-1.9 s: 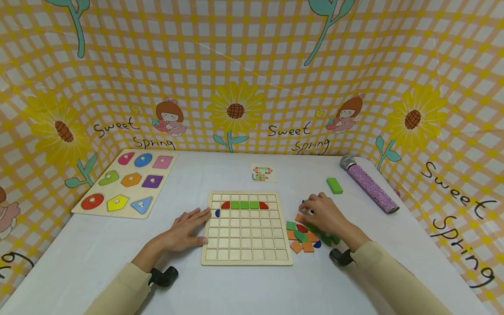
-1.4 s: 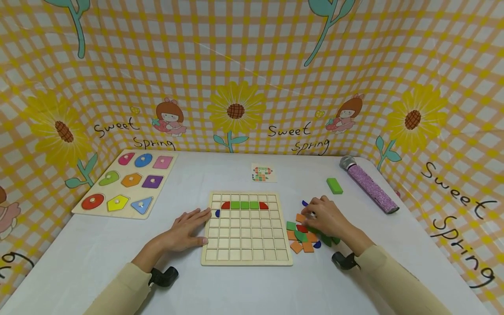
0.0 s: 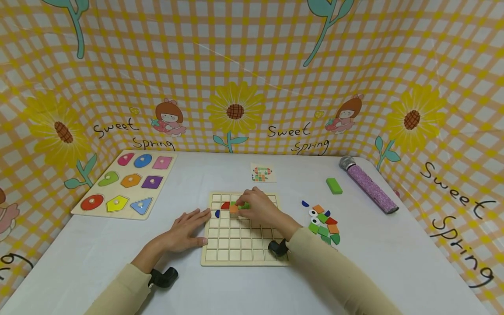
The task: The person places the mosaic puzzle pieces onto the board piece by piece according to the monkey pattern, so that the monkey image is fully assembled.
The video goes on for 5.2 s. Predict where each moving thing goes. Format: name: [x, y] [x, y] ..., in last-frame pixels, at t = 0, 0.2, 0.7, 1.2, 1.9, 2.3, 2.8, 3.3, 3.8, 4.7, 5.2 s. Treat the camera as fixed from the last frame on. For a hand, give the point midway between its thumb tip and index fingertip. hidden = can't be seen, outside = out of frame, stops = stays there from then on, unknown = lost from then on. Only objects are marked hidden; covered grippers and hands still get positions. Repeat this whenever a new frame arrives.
orange square tile: [234, 209] [227, 210] [225, 213] stops
white eye tile: [313, 220] [313, 220] [313, 220] [313, 220] [313, 220] [313, 220] [313, 220] [310, 219] [308, 217] [250, 215] [236, 213]
right hand: [250, 209] [243, 210] [241, 212] [241, 213] [284, 206] [318, 211] [329, 215] [321, 217] [319, 217] [263, 215] [249, 213]

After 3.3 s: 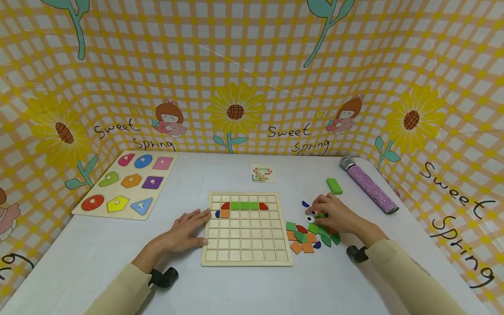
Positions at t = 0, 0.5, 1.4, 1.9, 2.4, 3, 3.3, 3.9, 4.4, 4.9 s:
white eye tile: [310, 220] [308, 217] [250, 215] [236, 213] stops
right hand: [321, 217] [319, 217] [263, 215] [249, 213] [248, 214] [260, 211] [286, 208] [321, 213] stops

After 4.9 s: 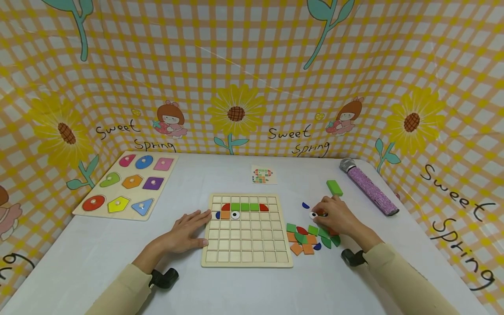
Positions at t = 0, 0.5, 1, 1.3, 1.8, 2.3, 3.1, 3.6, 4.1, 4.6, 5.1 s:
white eye tile: [313, 215] [295, 215] [264, 213] [254, 213] stops
orange square tile: [319, 211] [319, 211] [319, 211] [319, 211] [319, 211] [319, 211] [319, 210] [319, 209] [320, 210] [319, 211] [290, 212]
right hand: [325, 214] [306, 216] [276, 213] [268, 212] [268, 214] [268, 215] [311, 204] [326, 207] [332, 210] [330, 210] [304, 212]

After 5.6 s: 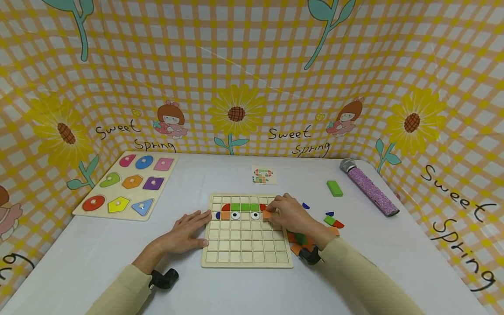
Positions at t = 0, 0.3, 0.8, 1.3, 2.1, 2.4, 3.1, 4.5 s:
red quarter-circle tile: [339, 225] [339, 225] [339, 225] [339, 225] [339, 225] [339, 225] [339, 225] [323, 217]
right hand: [281, 215] [279, 214] [279, 216] [282, 216] [305, 212] [331, 217] [357, 231] [332, 218]

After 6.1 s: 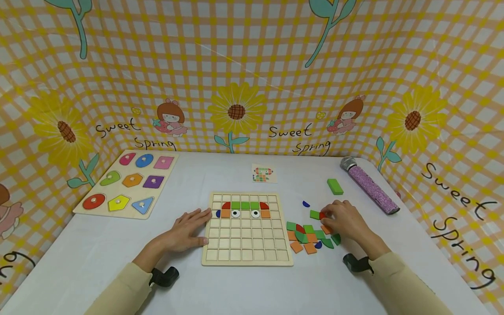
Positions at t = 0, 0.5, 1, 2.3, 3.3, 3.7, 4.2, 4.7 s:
blue semicircle tile: [306, 204] [306, 204] [306, 204] [304, 203] [294, 201] [279, 210] [274, 212] [273, 213]
right hand: [333, 216] [337, 216] [333, 216] [320, 209] [305, 203] [291, 211] [285, 214] [286, 213]

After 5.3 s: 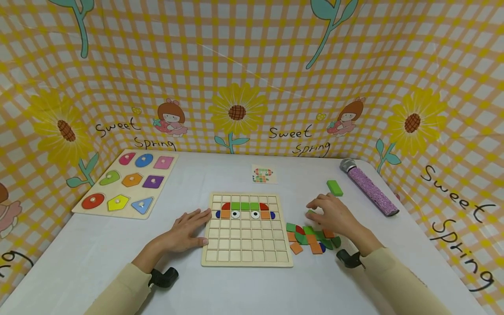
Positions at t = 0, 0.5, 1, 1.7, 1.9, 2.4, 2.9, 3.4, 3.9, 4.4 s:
red quarter-circle tile: [321, 219] [321, 219] [321, 219] [322, 221] [322, 220] [323, 221] [323, 222] [303, 216] [242, 221] [228, 222]
right hand: [319, 212] [337, 221] [334, 219] [338, 221] [335, 219] [337, 220] [336, 221] [317, 218] [259, 221] [244, 222]

